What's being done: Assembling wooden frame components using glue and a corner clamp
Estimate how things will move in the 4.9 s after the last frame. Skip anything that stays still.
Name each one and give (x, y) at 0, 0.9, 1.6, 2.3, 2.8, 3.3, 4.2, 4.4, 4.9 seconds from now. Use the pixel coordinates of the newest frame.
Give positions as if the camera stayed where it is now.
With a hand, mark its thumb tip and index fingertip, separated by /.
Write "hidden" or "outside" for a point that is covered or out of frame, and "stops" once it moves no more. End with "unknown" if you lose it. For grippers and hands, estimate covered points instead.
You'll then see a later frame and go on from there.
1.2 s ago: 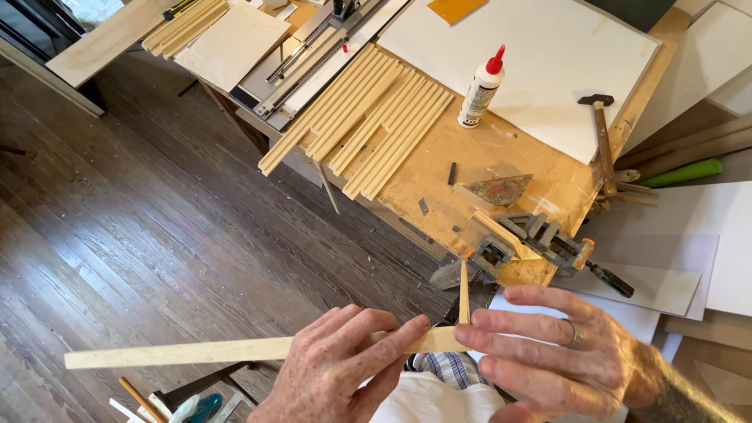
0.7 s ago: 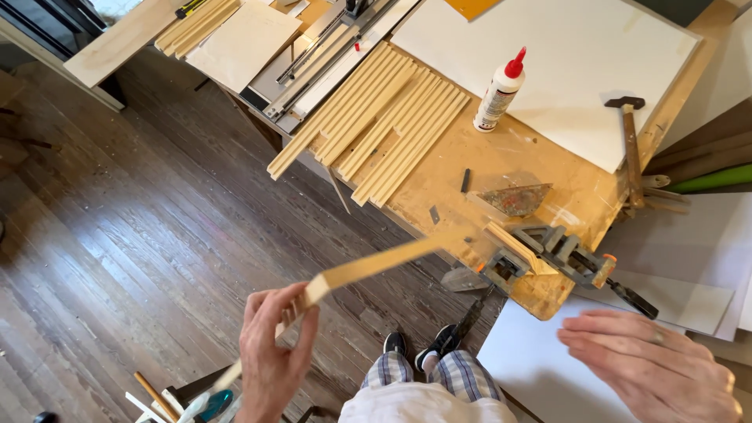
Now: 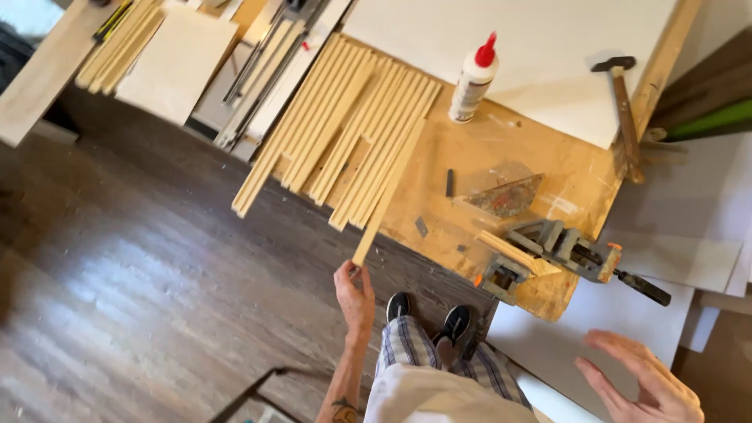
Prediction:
L-shaped wooden frame piece: (378, 215) (389, 197) (391, 190) stops
small metal blade: (421, 226) (421, 226) (421, 226) (421, 226) (412, 234) (404, 243) (521, 283) (529, 291) (549, 288)
short wooden strip: (508, 250) (508, 250) (508, 250) (508, 250) (482, 233) (496, 241) (494, 232) (494, 232) (462, 226)
left hand: (363, 267)/(352, 259) (368, 247)/(358, 242) (357, 268)/(360, 249) (351, 292)/(374, 249) (413, 237)/(424, 231) (413, 250)/(417, 245) (512, 284)/(510, 275) (519, 291)/(517, 280) (497, 265)/(511, 243)
right hand: (577, 358)/(593, 340) (564, 377)/(552, 374) (422, 306)/(403, 291) (378, 285)/(389, 262) (491, 243)/(483, 220) (465, 231)/(455, 216) (535, 300)/(552, 298) (536, 299)/(551, 289) (550, 289)/(554, 286)

